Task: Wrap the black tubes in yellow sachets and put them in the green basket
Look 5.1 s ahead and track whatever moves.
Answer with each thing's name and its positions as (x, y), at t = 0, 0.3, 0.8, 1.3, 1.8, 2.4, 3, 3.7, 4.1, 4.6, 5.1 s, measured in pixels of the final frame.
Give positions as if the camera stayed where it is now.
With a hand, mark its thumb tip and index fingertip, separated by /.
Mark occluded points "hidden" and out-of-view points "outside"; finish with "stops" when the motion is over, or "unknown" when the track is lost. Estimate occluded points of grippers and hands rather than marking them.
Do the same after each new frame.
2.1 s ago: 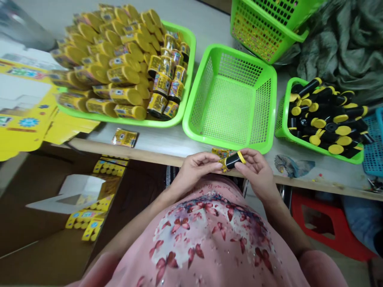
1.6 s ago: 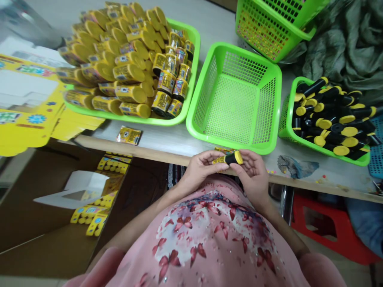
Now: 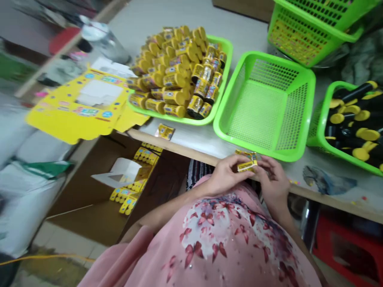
black tube with yellow cap: (247, 166) (256, 164) (256, 173) (256, 172) (253, 167) (253, 172) (256, 169) (255, 166) (254, 170) (254, 176) (254, 171)
yellow printed sachet: (246, 167) (255, 164) (255, 175) (255, 174) (252, 169) (252, 174) (255, 171) (254, 170) (252, 172) (253, 178) (253, 173)
left hand: (257, 174)/(250, 164) (258, 169)/(254, 161) (261, 174)/(261, 171) (260, 170)/(261, 169) (262, 174)/(254, 165) (257, 173)/(257, 158) (260, 170)/(259, 167) (257, 174)/(254, 170) (257, 178)/(252, 168) (256, 180)/(261, 167) (255, 191)/(261, 155)
right hand: (253, 170)/(261, 158) (249, 175)/(266, 159) (251, 180)/(266, 163) (250, 179)/(265, 161) (249, 176)/(255, 161) (246, 176)/(255, 161) (252, 176)/(261, 158) (254, 176)/(264, 158) (249, 177)/(259, 160) (246, 181)/(255, 166) (250, 177)/(258, 160)

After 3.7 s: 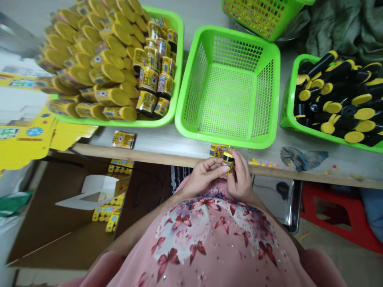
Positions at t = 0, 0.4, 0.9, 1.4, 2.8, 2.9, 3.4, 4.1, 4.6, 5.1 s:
black tube with yellow cap: (228, 161) (228, 164) (228, 172) (227, 166) (228, 159) (227, 161) (230, 168) (226, 169) (206, 166) (184, 28)
yellow printed sachet: (227, 165) (226, 167) (227, 175) (226, 169) (226, 162) (224, 165) (229, 170) (226, 172) (205, 166) (181, 29)
left hand: (230, 170)/(229, 165) (232, 173)/(227, 163) (230, 177)/(234, 160) (229, 189)/(231, 149) (231, 167)/(230, 157) (231, 166)/(230, 159) (232, 170)/(233, 170) (233, 170)/(230, 162) (221, 176)/(223, 159) (178, 150)/(182, 147)
right hand: (230, 171)/(234, 152) (225, 172)/(230, 155) (223, 177)/(227, 161) (226, 172)/(230, 155) (227, 169)/(235, 149) (222, 175)/(235, 150) (225, 175)/(232, 156) (223, 173)/(230, 156) (228, 174)/(205, 167) (189, 36)/(181, 21)

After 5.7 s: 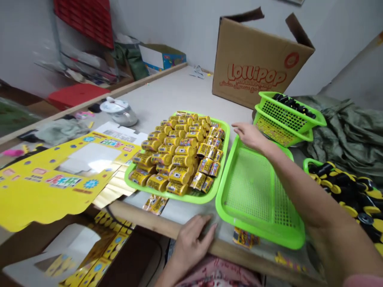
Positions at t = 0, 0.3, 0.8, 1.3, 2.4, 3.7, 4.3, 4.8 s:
black tube with yellow cap: hidden hidden hidden hidden hidden (347, 242) (280, 267) (272, 262)
yellow printed sachet: hidden hidden hidden hidden (265, 268) (267, 268) (263, 265) (256, 259)
blue-grey rag: outside outside (339, 260) (346, 270) stops
left hand: (213, 226)/(216, 222) (218, 227)/(217, 224) (219, 224)/(218, 221) (223, 228)/(223, 226) (269, 268)/(265, 272) (267, 270)/(261, 268) (263, 271)/(260, 265) (268, 277)/(260, 252)
right hand: (233, 132)/(228, 130) (304, 228)/(304, 230) (335, 257)/(334, 259) (257, 244)/(248, 233) (265, 255)/(263, 262) (350, 250)/(346, 231) (289, 278)/(278, 256) (281, 277)/(274, 255)

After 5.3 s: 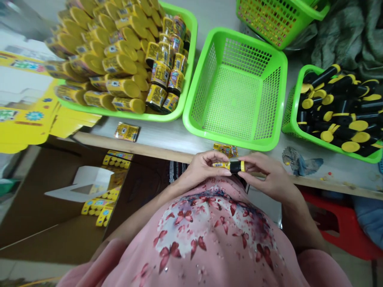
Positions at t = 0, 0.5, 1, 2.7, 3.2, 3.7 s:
black tube with yellow cap: (235, 167) (234, 166) (231, 157) hidden (207, 169) (168, 20)
yellow printed sachet: (222, 166) (224, 171) (224, 158) hidden (206, 169) (166, 20)
left hand: (232, 175)/(228, 162) (230, 167)/(231, 160) (231, 163)/(226, 153) (220, 162)/(219, 156) (213, 177)/(216, 146) (182, 144)/(183, 144)
right hand: (240, 174)/(235, 161) (238, 171)/(235, 155) (223, 173)/(238, 149) (213, 169)/(205, 154) (220, 171)/(201, 162) (176, 24)/(170, 14)

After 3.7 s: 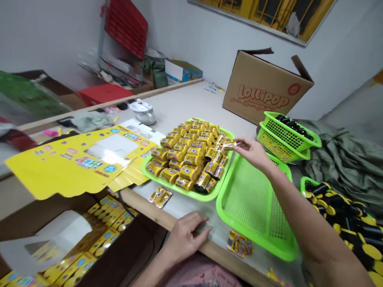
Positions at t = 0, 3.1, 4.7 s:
green basket of wrapped yellow tubes: (189, 160) (194, 158) (190, 148)
empty green basket: (257, 201) (257, 201) (268, 207)
blue-grey rag: hidden (325, 286) outside
left hand: (209, 225)/(209, 223) (218, 195)/(218, 197) (227, 203)/(222, 187)
right hand: (233, 148)/(231, 143) (337, 282)/(330, 286) outside/(363, 279)

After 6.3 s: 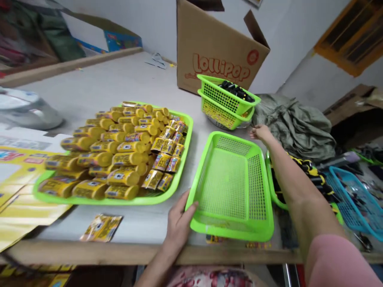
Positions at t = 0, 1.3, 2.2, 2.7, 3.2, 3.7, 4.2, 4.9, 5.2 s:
black tube with yellow cap: hidden hidden hidden hidden hidden hidden (327, 215) (255, 242) (258, 244)
yellow printed sachet: hidden hidden (232, 243) (219, 240) (224, 242) (252, 254) (253, 249) (247, 253) (247, 253)
empty green basket: (232, 186) (236, 169) stops
blue-grey rag: (288, 231) (289, 226) (305, 244) stops
left hand: (197, 201)/(196, 188) (253, 251)/(257, 242) (232, 228)/(230, 236) (214, 243)/(215, 239) (225, 249)/(221, 239) (247, 253)/(235, 242) (246, 249)/(239, 241) (242, 253)/(241, 244) (240, 252)/(239, 244)

